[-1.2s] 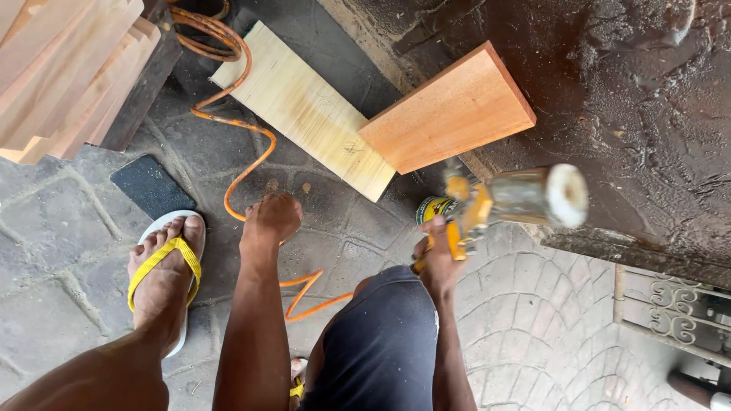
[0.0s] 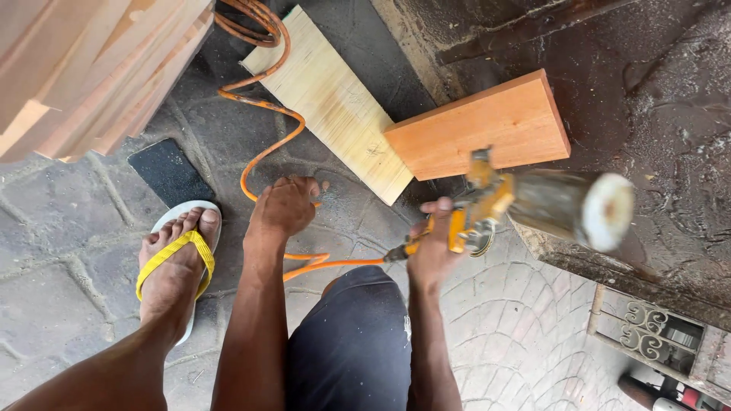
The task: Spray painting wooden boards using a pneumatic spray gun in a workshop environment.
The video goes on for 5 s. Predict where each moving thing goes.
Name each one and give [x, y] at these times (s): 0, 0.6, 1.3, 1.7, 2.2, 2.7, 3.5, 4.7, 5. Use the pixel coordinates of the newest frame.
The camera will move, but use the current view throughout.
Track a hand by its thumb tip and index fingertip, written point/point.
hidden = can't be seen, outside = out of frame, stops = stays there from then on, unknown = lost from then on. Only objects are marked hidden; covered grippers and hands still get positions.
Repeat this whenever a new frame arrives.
yellow spray gun with metal cup: [500, 200] [602, 236] [528, 249] [679, 223] [644, 268] [494, 277] [388, 240] [387, 242] [361, 201]
orange coiled air hose: [247, 174] [263, 172] [269, 174] [320, 187] [333, 197] [270, 183] [247, 175] stops
left hand: [297, 197]/[301, 191] [320, 199]/[321, 201] [357, 212]/[339, 198] [365, 240]/[378, 229] [388, 258]/[387, 255] [307, 241]/[309, 250] [342, 216]/[331, 204] [338, 264]/[337, 248] [340, 255]/[328, 249]
right hand: [449, 200]/[438, 205] [523, 212]/[517, 204] [483, 251]/[470, 238] [619, 239]/[613, 232] [606, 288]/[619, 296] [464, 296]/[464, 282] [345, 262]/[354, 250] [371, 255]/[360, 265] [349, 228]/[352, 238]

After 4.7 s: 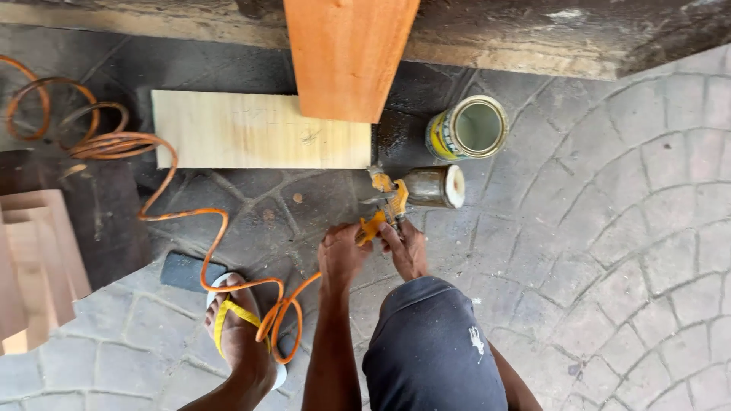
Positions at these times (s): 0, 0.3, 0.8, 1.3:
yellow spray gun with metal cup: [399, 196] [340, 181] [258, 179] [262, 179]
left hand: [370, 245]/[363, 231] [358, 239]/[349, 240] [316, 216]/[315, 223] [319, 239]/[307, 231]
right hand: [378, 224]/[383, 237] [338, 216]/[358, 218] [278, 213]/[293, 195] [273, 220]/[284, 196]

